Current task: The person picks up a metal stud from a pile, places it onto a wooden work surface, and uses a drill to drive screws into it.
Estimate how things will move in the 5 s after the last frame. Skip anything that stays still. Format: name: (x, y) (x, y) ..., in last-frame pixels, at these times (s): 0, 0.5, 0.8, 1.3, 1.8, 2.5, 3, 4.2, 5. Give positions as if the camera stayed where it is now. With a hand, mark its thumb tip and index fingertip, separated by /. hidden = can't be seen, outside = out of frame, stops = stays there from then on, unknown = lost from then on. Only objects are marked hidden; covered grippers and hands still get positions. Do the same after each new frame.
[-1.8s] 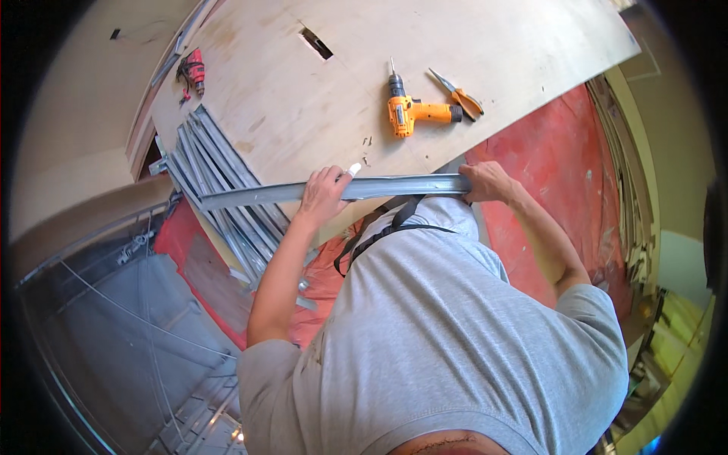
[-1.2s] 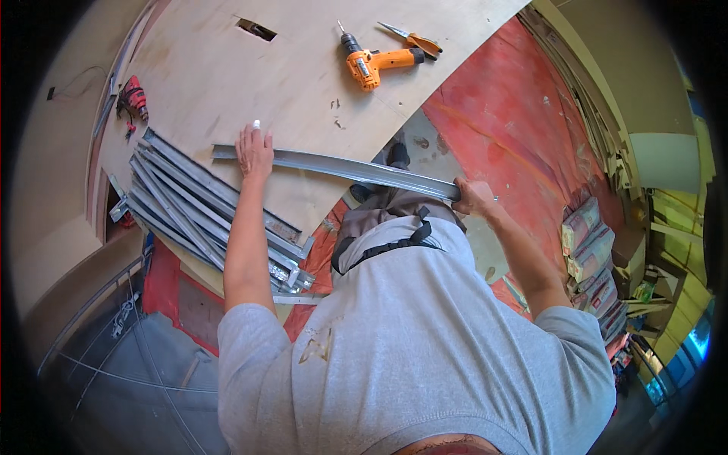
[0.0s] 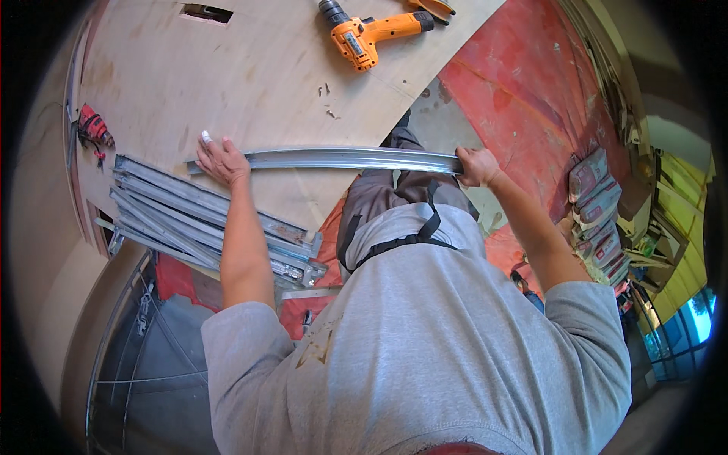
long metal stud channel: (330, 158) (325, 157) (326, 153) (335, 154) (345, 154) (342, 154) (338, 155) (385, 184) (292, 196)
left hand: (226, 136)/(204, 133) (229, 131)/(206, 129) (224, 116)/(206, 111) (214, 133)/(207, 123) (340, 100)/(315, 85) (339, 101)/(309, 94) (337, 101)/(309, 94) (243, 153)/(263, 145) (254, 162)/(254, 147)
right hand: (459, 174)/(461, 157) (460, 170)/(461, 153) (464, 178)/(455, 161) (453, 182)/(453, 172) (436, 165)/(450, 164) (433, 172)/(454, 175) (432, 171)/(452, 170) (509, 258)/(540, 213) (454, 217)/(467, 165)

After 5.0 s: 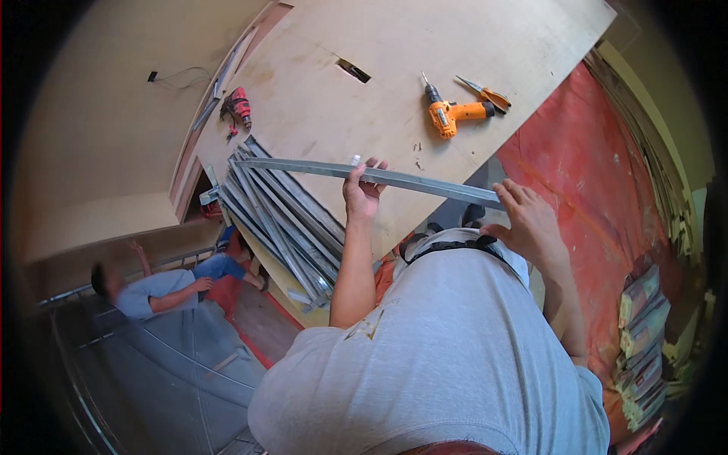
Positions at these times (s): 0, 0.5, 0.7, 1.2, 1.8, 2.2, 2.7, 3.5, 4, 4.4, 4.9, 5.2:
long metal stud channel: (381, 176) (365, 174) (398, 96) (472, 31) stops
long ribbed metal stud: hidden hidden hidden hidden hidden (267, 219) (269, 214) (276, 219) (280, 229) (275, 230) (258, 242) (255, 225)
short metal angle piece: hidden hidden hidden (352, 313) (352, 313) (352, 313) (352, 313) (367, 301) (360, 308) (342, 329) (295, 309) (316, 315)
thin white metal strip: hidden hidden hidden hidden hidden hidden hidden hidden (331, 294) (321, 306) (307, 313) (329, 294)
left hand: (360, 167)/(363, 161) (364, 162)/(366, 153) (385, 153)/(387, 147) (356, 219)/(346, 218) (356, 222)/(347, 222) (315, 235)/(306, 238) (312, 262)/(291, 261) (319, 251)/(291, 248) (309, 252)/(281, 251) (298, 258)/(278, 259) (272, 268)/(266, 266) (286, 249)/(279, 254)
right hand: (489, 230)/(499, 185) (481, 227)/(496, 204) (505, 193)/(521, 180) (522, 89)/(538, 84) (492, 98)/(492, 87) (474, 118)/(460, 104) (460, 117)/(465, 107) (460, 117)/(463, 106) (460, 120)/(460, 105) (463, 121)/(460, 106) (461, 124)/(459, 109) (461, 126)/(457, 111)

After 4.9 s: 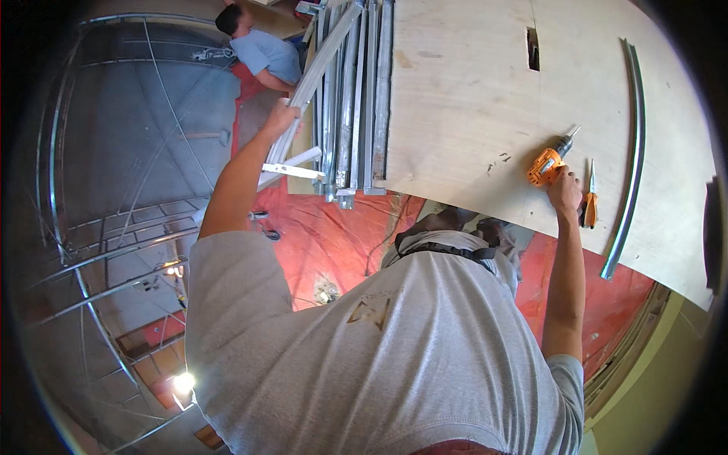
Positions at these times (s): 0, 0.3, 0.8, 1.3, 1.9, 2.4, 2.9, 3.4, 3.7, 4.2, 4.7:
orange cordless drill: (546, 166) (544, 166) (542, 164) (547, 168) (547, 168) (547, 168) (545, 167) (544, 168) (554, 228) (520, 240) (520, 239)
long ribbed metal stud: (309, 82) (319, 70) (423, 68) (465, 82) (467, 87) (470, 86) (465, 91) (470, 89) (472, 90) (481, 83) (480, 91)
short metal angle piece: (284, 168) (291, 196) (406, 189) (437, 185) (444, 186) (434, 194) (437, 191) (442, 194) (447, 194) (463, 194) (463, 196)
thin white metal strip: (292, 171) (320, 178) (429, 172) (457, 184) (470, 184) (462, 165) (465, 191) stops
left hand: (300, 112)/(297, 105) (325, 113)/(315, 109) (436, 103)/(421, 100) (476, 113)/(463, 107) (480, 119)/(470, 115) (477, 123)/(465, 113) (475, 125)/(462, 117) (480, 123)/(468, 119) (484, 122)/(472, 118) (490, 123)/(476, 120) (491, 124)/(478, 121)
right hand: (551, 182)/(563, 173) (549, 182)/(560, 172) (536, 175)/(550, 161) (477, 204)/(484, 199) (480, 197)/(483, 197) (471, 157)/(470, 155) (558, 191)/(566, 176) (556, 188)/(564, 171) (530, 234)/(540, 221) (506, 247)/(514, 235) (506, 247)/(515, 236)

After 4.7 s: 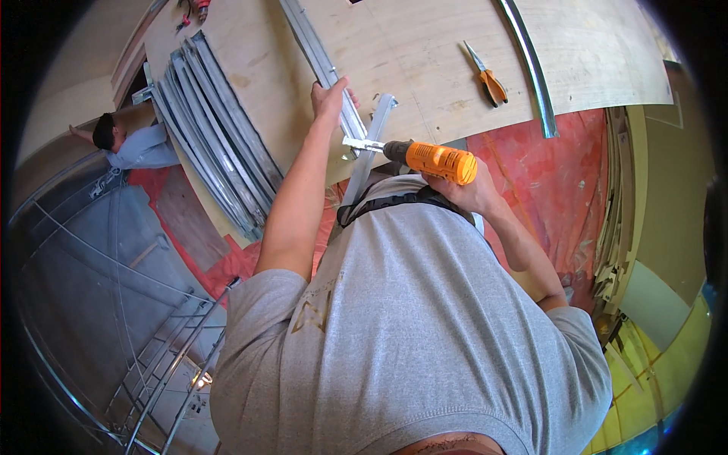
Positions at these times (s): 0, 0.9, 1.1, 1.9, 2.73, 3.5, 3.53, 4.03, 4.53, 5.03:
orange cordless drill: (438, 162) (418, 167) (432, 138) (424, 120) (417, 119) (453, 99) (452, 98) (473, 102) (477, 115) (482, 99)
long ribbed metal stud: (318, 57) (300, 41) (284, 22) outside outside (198, 30) (197, 33) (260, 73) (264, 84) (260, 87)
short metal angle piece: (365, 158) (351, 148) (347, 120) (336, 91) (341, 77) stops
thin white metal strip: (367, 146) (356, 131) (349, 106) (342, 71) (341, 68) (386, 106) stops
left hand: (349, 78)/(336, 83) (331, 49)/(315, 58) (316, 20)/(300, 31) outside outside (260, 38)/(248, 46) (259, 44)/(248, 52) (294, 101)/(281, 102) (296, 112)/(271, 111) (299, 115)/(274, 108)
right hand: (429, 179)/(432, 163) (415, 187)/(420, 165) (411, 157)/(415, 140) (404, 135)/(408, 120) (408, 133)/(413, 118) (435, 112)/(438, 106) (435, 110)/(438, 104) (453, 116)/(456, 108) (461, 129)/(465, 123) (465, 101)/(461, 100)

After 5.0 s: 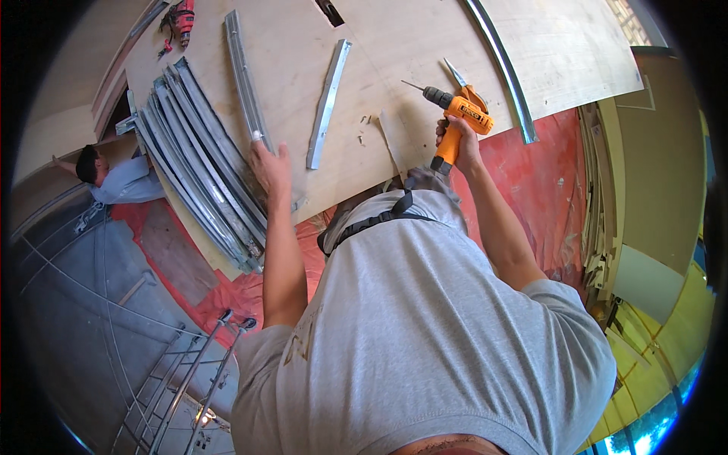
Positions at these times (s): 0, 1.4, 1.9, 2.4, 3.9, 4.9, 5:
orange cordless drill: (466, 115) (463, 114) (463, 114) (463, 114) (459, 112) (452, 146) (452, 145)
long ribbed metal stud: (254, 114) (272, 102) stops
short metal angle piece: (326, 104) (326, 104) (326, 104) (326, 104) (321, 110) (300, 53) (301, 52)
thin white metal strip: (389, 144) (420, 115) (409, 120) (376, 116) (485, 40) stops
left hand: (289, 142)/(263, 135) (380, 157)/(383, 146) (366, 156)/(366, 147) (340, 153)/(336, 141) (329, 111)/(314, 100) (329, 42)/(313, 45) (335, 41)/(316, 44)
right hand: (450, 118)/(445, 118) (395, 152)/(388, 147) (396, 150)/(393, 150) (379, 133)/(380, 126) (443, 124)/(444, 128) (436, 164)/(434, 148) (436, 164)/(433, 150)

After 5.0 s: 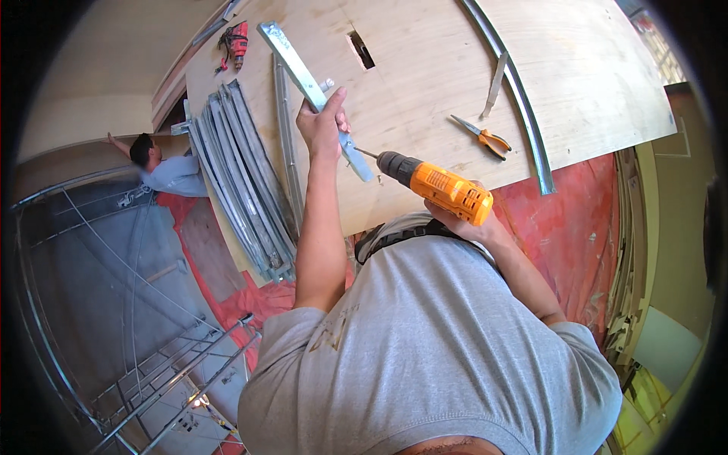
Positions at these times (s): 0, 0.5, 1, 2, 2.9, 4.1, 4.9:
orange cordless drill: (448, 191) (448, 198) (440, 202) (438, 198) (434, 198) (431, 191) (424, 201)
short metal angle piece: (316, 99) (320, 100) (314, 100) (312, 97) (301, 110) (296, 114) (293, 116)
left hand: (346, 89)/(333, 90) (350, 95)/(338, 89) (347, 94)/(333, 87) (343, 91)/(331, 84) (310, 93)/(314, 97) (307, 96)/(304, 95) (308, 99)/(298, 95)

